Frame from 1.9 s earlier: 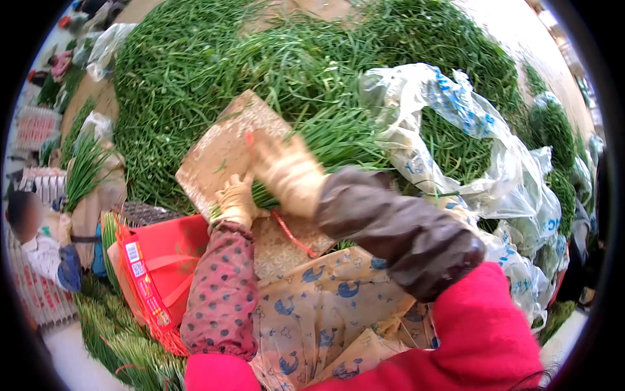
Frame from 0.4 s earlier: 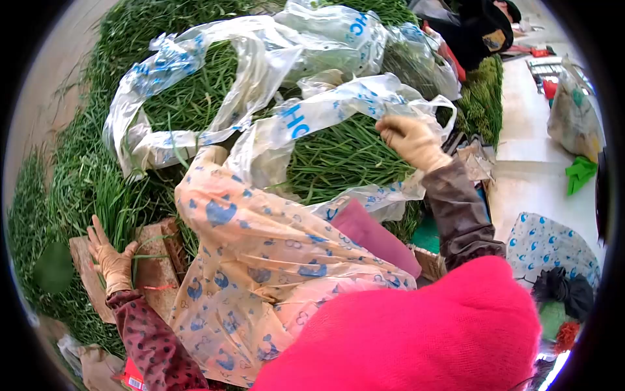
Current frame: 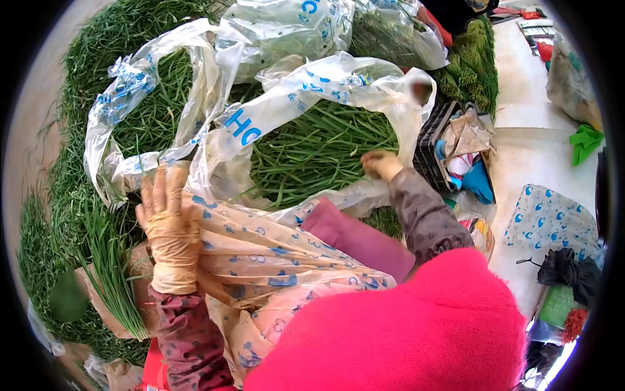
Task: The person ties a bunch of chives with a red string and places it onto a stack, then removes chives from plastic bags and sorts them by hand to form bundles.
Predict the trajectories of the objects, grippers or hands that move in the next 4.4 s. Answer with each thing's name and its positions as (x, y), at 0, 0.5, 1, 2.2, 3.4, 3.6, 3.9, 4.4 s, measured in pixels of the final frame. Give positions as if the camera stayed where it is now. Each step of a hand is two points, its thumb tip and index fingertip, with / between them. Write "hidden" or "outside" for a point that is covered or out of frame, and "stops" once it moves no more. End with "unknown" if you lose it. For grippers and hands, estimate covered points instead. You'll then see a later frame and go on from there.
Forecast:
bunch of green chives: hidden (346, 148) (347, 144) (336, 175) (324, 186) (322, 185) (310, 190) (316, 138)
left hand: (186, 210)/(177, 171) (212, 208)/(207, 178) (218, 206)/(212, 180) (332, 172)/(341, 170) (322, 182)/(333, 179) (297, 169)/(318, 170) (265, 200)/(272, 177) (301, 178)/(271, 149)
right hand: (368, 163)/(364, 159) (390, 139)/(389, 125) (393, 139)/(388, 121) (421, 149)/(408, 111) (343, 220)/(321, 180) (355, 240)/(316, 193) (320, 234)/(294, 220) (312, 157)/(306, 105)

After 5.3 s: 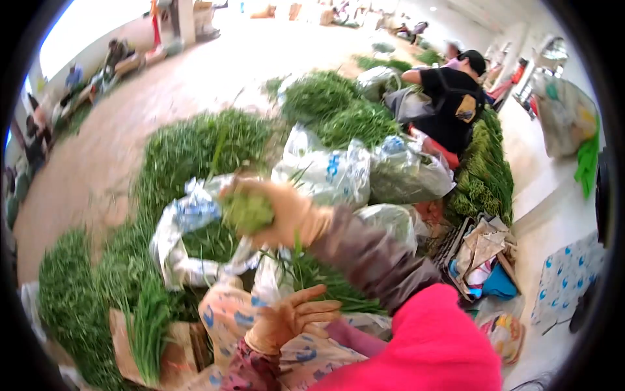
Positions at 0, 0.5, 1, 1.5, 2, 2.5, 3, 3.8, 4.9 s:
bunch of green chives: (249, 213) (176, 284) (108, 349) (134, 379) (131, 375) (190, 375) (249, 308) (277, 304) (292, 307)
open clear plastic bag with blue print, holding chives: (337, 259) (337, 259) (337, 259) (337, 259) (337, 259) (337, 259) (337, 259) (348, 273) (347, 271)
left hand: (264, 312)/(321, 292) (166, 336)/(197, 296) (152, 374)/(134, 353) (166, 380)/(158, 374) (182, 390)/(183, 384) (165, 354)/(166, 339) (251, 296)/(254, 286) (282, 298)/(268, 291) (294, 294)/(294, 297)
right hand: (253, 236)/(232, 196) (238, 383)/(227, 387) (163, 371)/(129, 334) (160, 385)/(129, 365) (144, 378)/(137, 371) (191, 389)/(176, 380) (386, 297)/(385, 264) (403, 249)/(410, 244) (400, 249)/(402, 250)

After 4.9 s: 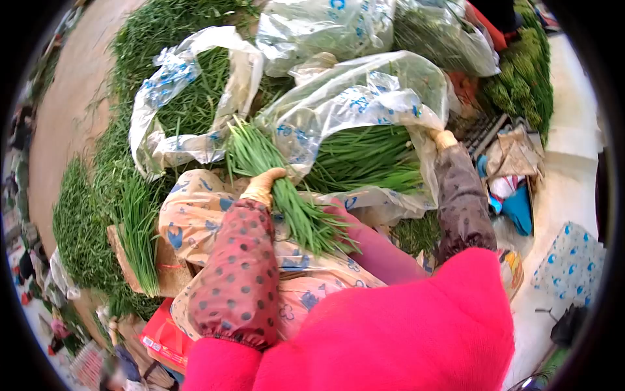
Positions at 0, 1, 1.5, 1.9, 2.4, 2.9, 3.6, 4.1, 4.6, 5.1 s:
bunch of green chives: (280, 186) (174, 233) (170, 235) (183, 211) (183, 209) (166, 221) (155, 217) (148, 213) (156, 200) (148, 192)
open clear plastic bag with blue print, holding chives: (356, 137) (254, 140) (222, 138) (243, 129) (258, 134) (258, 134) (255, 137) (248, 123) (228, 130) (228, 130)
bulging clear plastic bag with blue print: (327, 31) (327, 31) (327, 31) (327, 31) (327, 31) (327, 31) (327, 31) (327, 31) (327, 31) (311, 18)
left hand: (283, 168)/(284, 171) (163, 213)/(167, 216) (160, 220)/(169, 217) (172, 190)/(182, 191) (169, 189)/(179, 181) (158, 208)/(165, 183) (153, 214)/(163, 194) (147, 214)/(160, 205) (153, 197)/(164, 190) (152, 189)/(160, 174)
right hand: (427, 121)/(429, 123) (302, 125)/(303, 125) (259, 91)/(258, 99) (262, 100)/(264, 95) (383, 107)/(396, 93) (311, 165)/(318, 168) (289, 157)/(299, 158) (253, 101)/(274, 87) (291, 22)/(299, 5) (310, 42)/(325, 26)

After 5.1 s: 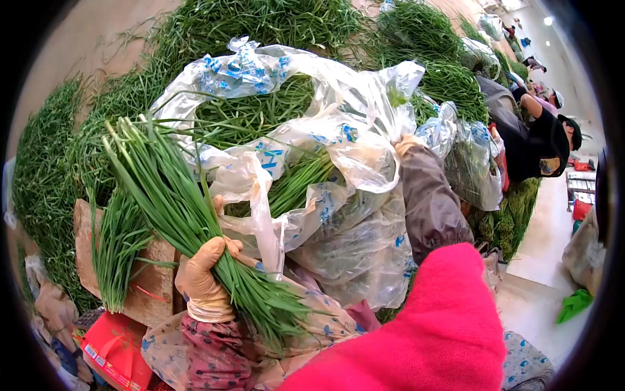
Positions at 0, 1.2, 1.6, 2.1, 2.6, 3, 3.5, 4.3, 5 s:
bunch of green chives: (203, 238) (276, 226) (260, 235) (257, 239) (227, 239) (253, 234) (139, 302) (198, 373) (180, 382)
bulging clear plastic bag with blue print: (400, 112) (492, 205) (416, 183) (390, 130) (382, 125) (377, 126) (394, 118) stops
left hand: (217, 240)/(225, 219) (284, 211)/(283, 211) (270, 224)/(274, 208) (267, 235)/(270, 217) (238, 232)/(238, 211) (265, 239)/(267, 218) (178, 347)/(175, 309) outside/(204, 386) outside/(170, 386)
right hand: (389, 136)/(406, 126) (561, 251)/(558, 249) (459, 245)/(467, 236) (375, 181)/(391, 158) (384, 171)/(385, 157) (386, 181)/(386, 176) (325, 240)/(314, 219) (178, 221)/(171, 222) (176, 379)/(159, 363)

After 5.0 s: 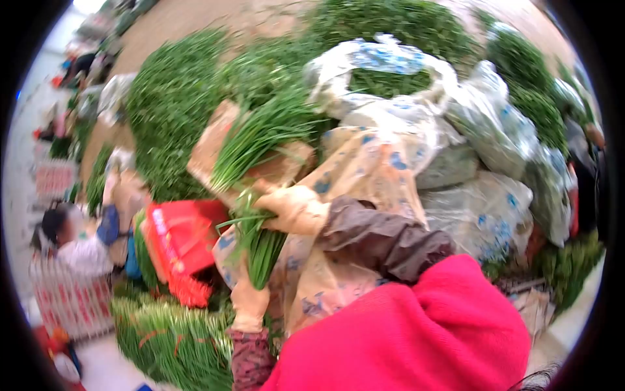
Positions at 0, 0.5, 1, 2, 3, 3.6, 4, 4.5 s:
bunch of green chives: (261, 244) (251, 243) (295, 244) (303, 252) (294, 253) (305, 255) (292, 259) (294, 257)
left hand: (269, 280)/(240, 252) (257, 285)/(228, 259) (298, 300)/(269, 272) (317, 291)/(303, 263) (304, 281)/(296, 268) (310, 284)/(297, 267) (284, 282)/(251, 254) (303, 287)/(286, 262)
right hand: (267, 229)/(261, 209) (310, 121)/(317, 111) (295, 180)/(273, 199) (290, 145)/(283, 155) (300, 212)/(293, 203) (276, 218)/(265, 218) (299, 229)/(289, 199) (286, 248)/(273, 206)

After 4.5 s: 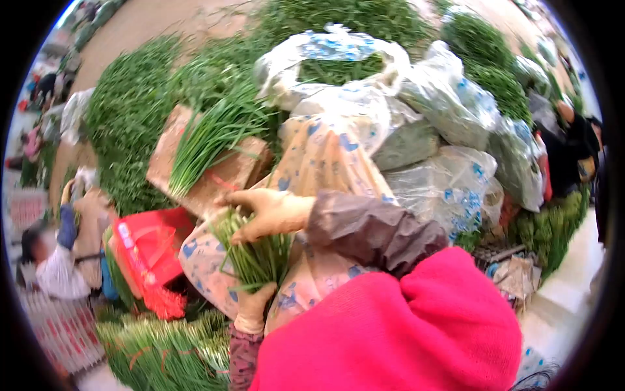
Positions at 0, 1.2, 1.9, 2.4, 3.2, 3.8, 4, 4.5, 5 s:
bunch of green chives: (256, 252) (245, 266) (265, 257) (266, 256) (255, 256) (260, 252) stops
left hand: (269, 282)/(249, 259) (235, 292)/(235, 279) (266, 288)/(247, 260) (256, 276)/(251, 261) (263, 290)/(250, 262) (269, 287)/(255, 262) (267, 288)/(255, 265) unknown
right hand: (241, 241)/(225, 201) (246, 126)/(243, 131) (267, 236)/(230, 219) (240, 223)/(226, 218) (229, 231)/(222, 216) (226, 223)/(226, 212) (217, 173)/(214, 173) (240, 220)/(241, 213) (219, 197)/(226, 187)

